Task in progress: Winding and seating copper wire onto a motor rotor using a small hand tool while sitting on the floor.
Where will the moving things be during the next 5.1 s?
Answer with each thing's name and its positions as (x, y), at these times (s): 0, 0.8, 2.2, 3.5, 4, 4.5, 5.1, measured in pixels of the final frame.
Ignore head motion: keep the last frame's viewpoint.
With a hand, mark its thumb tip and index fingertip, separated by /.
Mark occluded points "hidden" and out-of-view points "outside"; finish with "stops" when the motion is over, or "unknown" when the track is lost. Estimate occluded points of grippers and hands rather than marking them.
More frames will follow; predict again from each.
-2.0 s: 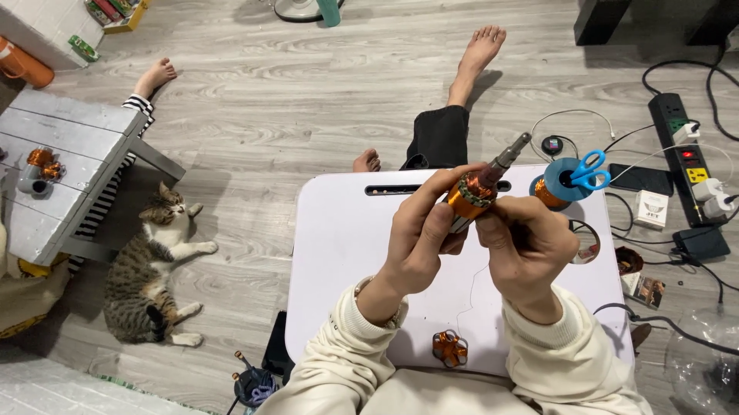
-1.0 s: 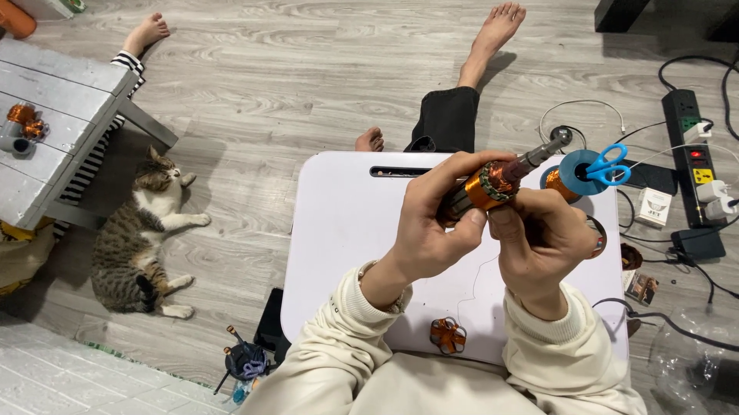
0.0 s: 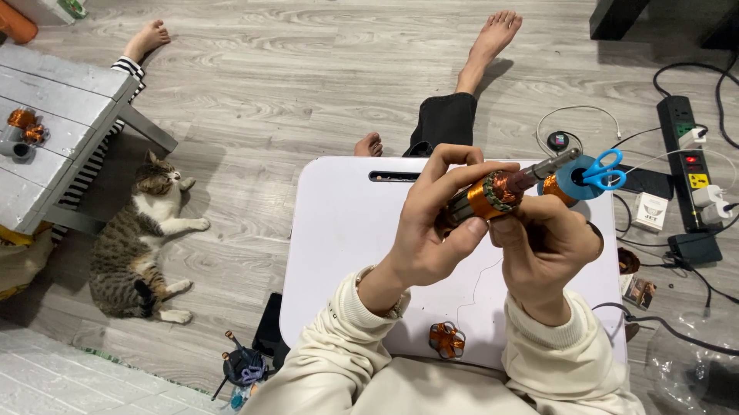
flower-shaped copper wire bobbin: (447, 340) (447, 340) (451, 323) (455, 315) (453, 314) (451, 311) (454, 303)
left hand: (486, 223)/(506, 163) (475, 198)/(505, 153) (480, 223)/(497, 168) (472, 210)/(507, 161) (474, 235)/(502, 178) (474, 213)/(502, 160) (482, 209)/(503, 149)
right hand: (498, 211)/(498, 217) (510, 202)/(506, 207) (499, 209)/(501, 224) (508, 208)/(501, 222) (499, 221)/(507, 218) (504, 214)/(513, 212) (510, 208)/(515, 208)

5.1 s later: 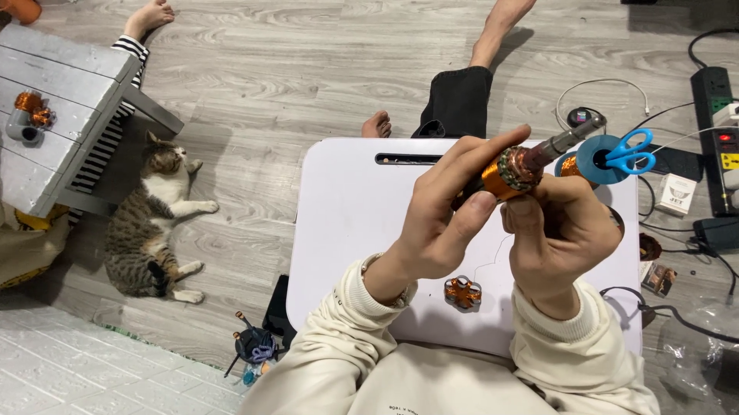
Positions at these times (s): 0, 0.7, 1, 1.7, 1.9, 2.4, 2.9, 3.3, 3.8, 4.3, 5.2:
copper-wound motor rotor: (513, 171) (506, 182) (508, 183) (512, 185) (521, 181) (522, 176) (513, 181) (512, 174) (502, 180) (514, 176) (500, 180)
flower-shaped copper wire bobbin: (463, 293) (464, 289) (461, 290) (461, 290) (461, 290) (461, 290) (433, 322) (446, 333) stops
left hand: (491, 200)/(516, 133) (488, 205)/(519, 152) (485, 198)/(519, 151) (498, 222)/(519, 159) (503, 219)/(517, 156) (493, 203)/(507, 148) (480, 195)/(513, 154) (485, 202)/(519, 138) (476, 213)/(513, 156) (488, 208)/(513, 141) (472, 211)/(511, 151)
right hand: (522, 197)/(528, 197) (514, 215)/(511, 208) (516, 208)/(513, 208) (519, 215)/(520, 205) (534, 209)/(534, 204) (538, 193)/(534, 199) (513, 209)/(518, 192) (520, 206)/(527, 193) (506, 212)/(508, 201) (517, 207)/(519, 200) (510, 213)/(508, 200)

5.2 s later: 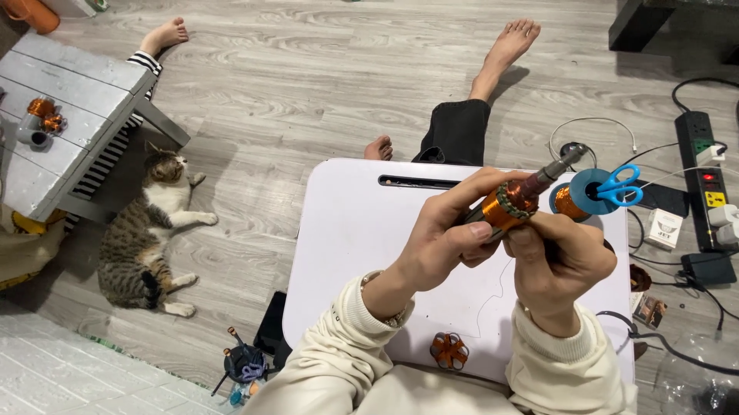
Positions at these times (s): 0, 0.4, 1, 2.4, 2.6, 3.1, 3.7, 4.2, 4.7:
copper-wound motor rotor: (512, 203) (514, 204) (519, 195) (524, 190) (520, 196) (521, 198) (511, 204) (508, 208) (508, 209)
left hand: (486, 230)/(523, 176) (487, 226)/(525, 179) (504, 218)/(523, 162) (511, 209)/(526, 157) (506, 212)/(528, 163) (496, 204)/(523, 163) (491, 238)/(520, 176) (486, 247)/(517, 179) (486, 247)/(516, 179)
right hand: (518, 234)/(517, 222) (518, 239)/(523, 227) (523, 228)/(526, 216) (520, 219)/(518, 216) (524, 227)/(525, 218) (525, 225)/(526, 218) (516, 229)/(517, 225) stops

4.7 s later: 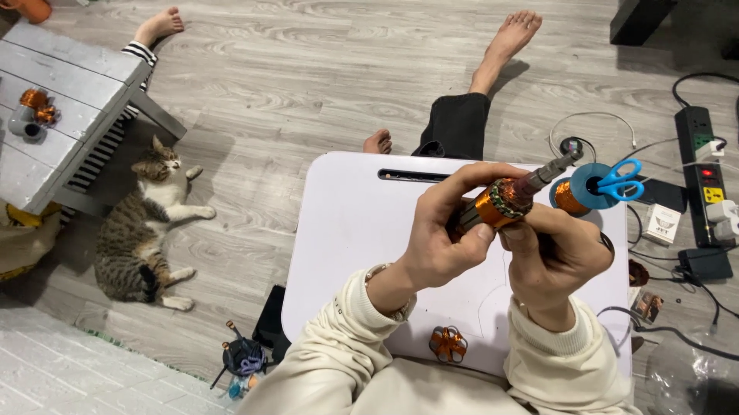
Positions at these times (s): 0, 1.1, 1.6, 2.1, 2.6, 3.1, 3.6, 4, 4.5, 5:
copper-wound motor rotor: (506, 202) (518, 198) (511, 202) (504, 206) (512, 197) (519, 195) (527, 191) (526, 195) (524, 200) (522, 200)
left hand: (484, 240)/(513, 171) (500, 230)/(531, 169) (493, 238)/(527, 174) (494, 232)/(526, 174) (506, 220)/(524, 159) (503, 217)/(530, 161) (510, 214)/(537, 158) (510, 233)/(538, 164) (508, 218)/(532, 160) (497, 213)/(530, 165)
right hand: (512, 224)/(514, 218) (528, 228)/(527, 218) (519, 229)/(519, 221) (515, 220)/(509, 240) (521, 209)/(515, 229) (528, 211)/(515, 224) (531, 217)/(525, 212) (532, 221)/(527, 211) (526, 214)/(516, 227) (532, 216)/(514, 230)

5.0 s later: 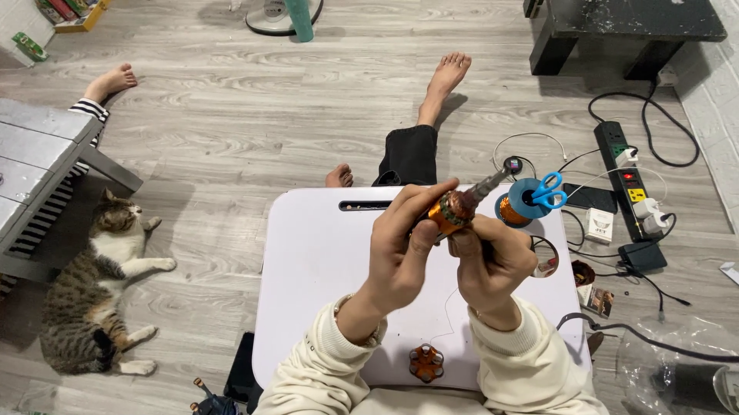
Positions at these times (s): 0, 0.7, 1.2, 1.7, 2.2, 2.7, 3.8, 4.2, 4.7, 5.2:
copper-wound motor rotor: (451, 211) (448, 212) (452, 212) (452, 217) (450, 212) (444, 207) (448, 217) (460, 204) (443, 211) (437, 215)
left hand: (430, 223)/(453, 180) (442, 227)/(460, 182) (430, 223)/(459, 181) (457, 242)/(468, 192) (435, 229)/(456, 177) (429, 221)/(447, 177) (434, 253)/(452, 193) (438, 228)/(452, 177) (431, 241)/(444, 186) (421, 237)/(434, 185)
right hand: (462, 225)/(451, 239) (461, 226)/(450, 237) (463, 229)/(451, 243) (462, 235)/(455, 234) (464, 228)/(452, 236) (461, 229)/(455, 235) (461, 238)/(467, 235) (467, 228)/(471, 226) (455, 233)/(457, 227) (447, 236)/(451, 231)

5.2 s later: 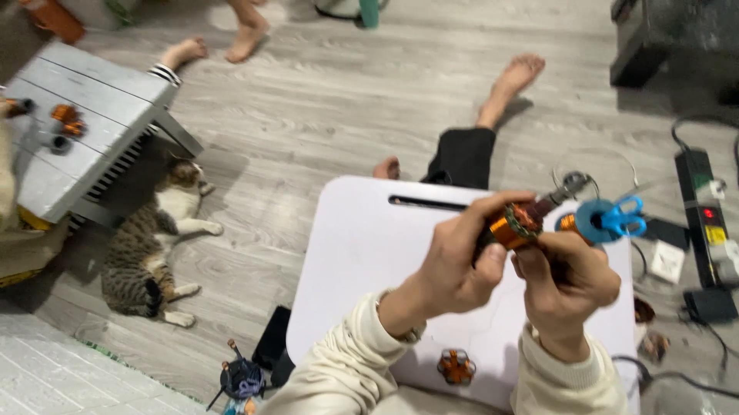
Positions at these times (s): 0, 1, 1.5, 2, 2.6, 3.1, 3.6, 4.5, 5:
copper-wound motor rotor: (516, 226) (512, 217) (506, 223) (494, 227) (472, 221) (462, 216) (446, 216) (493, 212) (508, 219)
flower-shaped copper wire bobbin: (456, 367) (456, 367) (456, 367) (463, 354) (473, 337) (468, 318) (444, 330) (432, 354) (432, 354)
small thin dark hand tool: hidden hidden hidden (517, 231) (503, 222) (496, 215) (497, 216) (517, 227) (529, 233)
left hand: (499, 247)/(523, 194) (503, 246)/(520, 195) (495, 245)/(518, 201) (486, 243)/(510, 201) (460, 238)/(486, 196) (449, 235)/(476, 190) (430, 232)/(459, 190) (491, 235)/(501, 186) (504, 243)/(518, 197)
right hand: (520, 249)/(525, 244) (521, 238)/(525, 232) (526, 235)/(524, 230) (528, 226)/(524, 227) (518, 220)/(512, 238) (513, 205)/(504, 220) (514, 200)/(505, 211) (518, 255)/(524, 204) (520, 240)/(533, 237)

